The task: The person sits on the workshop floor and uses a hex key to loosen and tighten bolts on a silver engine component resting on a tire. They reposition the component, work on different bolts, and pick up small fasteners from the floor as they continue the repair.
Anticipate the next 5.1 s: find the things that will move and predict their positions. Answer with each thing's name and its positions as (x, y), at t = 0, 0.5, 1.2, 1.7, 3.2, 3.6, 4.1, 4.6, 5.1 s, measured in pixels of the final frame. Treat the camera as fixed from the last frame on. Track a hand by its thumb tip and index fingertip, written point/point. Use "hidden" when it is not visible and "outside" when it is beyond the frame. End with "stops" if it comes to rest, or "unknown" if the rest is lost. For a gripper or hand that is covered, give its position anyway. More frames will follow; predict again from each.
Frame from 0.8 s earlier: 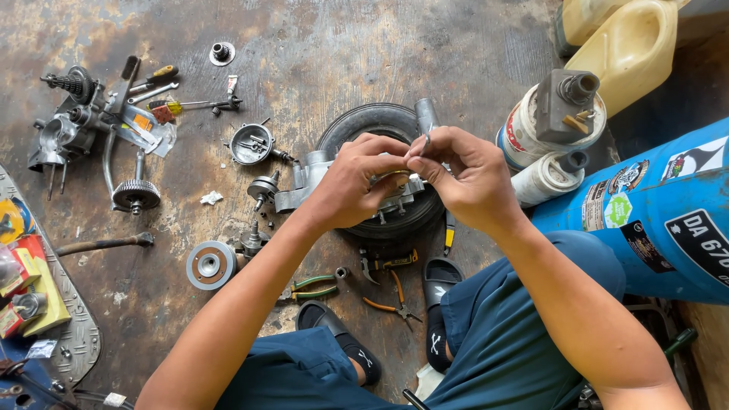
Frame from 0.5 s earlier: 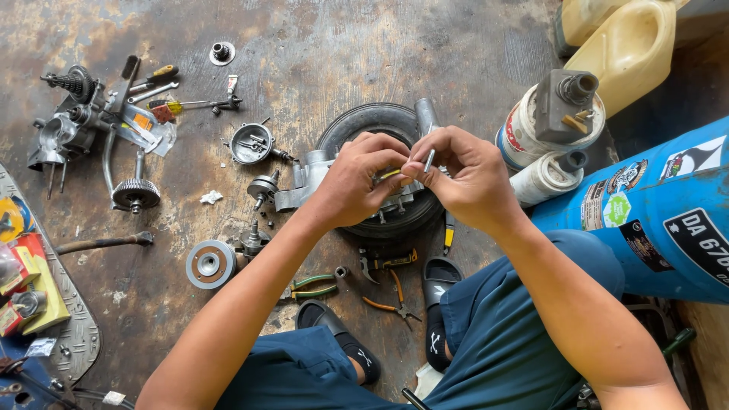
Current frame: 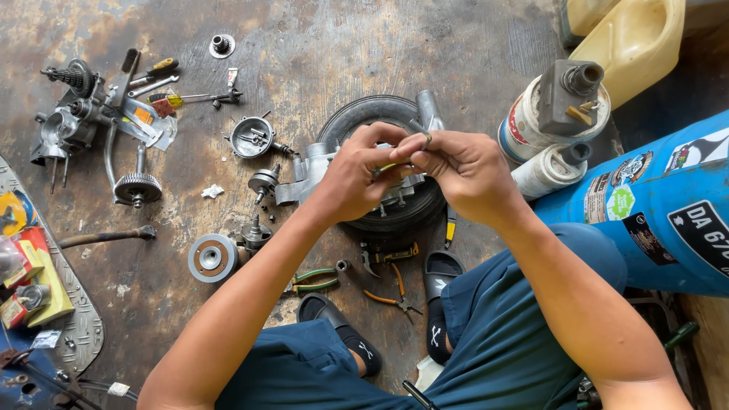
L-shaped metal hex key: (423, 137) (432, 155) (437, 139) (433, 165) (401, 149) (402, 142) (415, 148) (417, 147) (421, 149)
left hand: (413, 166)/(416, 165) (412, 169)/(404, 170) (401, 175)/(394, 169) (404, 178)/(392, 174) (396, 173)/(389, 174) (398, 174)/(391, 176) (396, 169)/(390, 174) (398, 172)/(388, 177) (404, 173)/(392, 176)
right hand: (412, 151)/(407, 155) (407, 162)/(413, 150) (413, 155)/(416, 150) (404, 159)/(407, 156) (401, 148)/(393, 147) (400, 150)/(393, 149) (407, 149)/(393, 148) (407, 150)/(395, 148) (415, 155)/(403, 152)

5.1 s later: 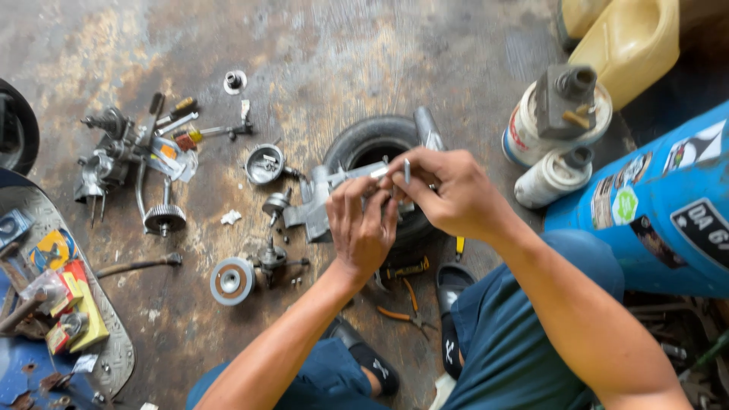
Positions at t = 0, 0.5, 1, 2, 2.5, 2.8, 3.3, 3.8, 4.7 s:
L-shaped metal hex key: (407, 172) (427, 203) (419, 195) (410, 176) (424, 154) (417, 161) (397, 131) (414, 143) (428, 158)
small metal bolt: hidden hidden (392, 187) (390, 194) (395, 194) (393, 200) (389, 210) (388, 204) (346, 234)
left hand: (398, 193)/(387, 197) (399, 198)/(388, 192) (391, 193)/(382, 185) (395, 197)/(382, 189) (398, 198)/(386, 194) (401, 207)/(391, 208) (394, 203)/(387, 206) (393, 201)/(385, 206) (357, 240)/(350, 236)
right hand: (401, 177)/(390, 176) (419, 208)/(413, 197) (406, 201)/(396, 183) (402, 196)/(394, 184) (411, 180)/(407, 168) (417, 160)/(417, 170) (398, 155)/(401, 164) (416, 163)/(416, 172) (427, 188)/(424, 206)

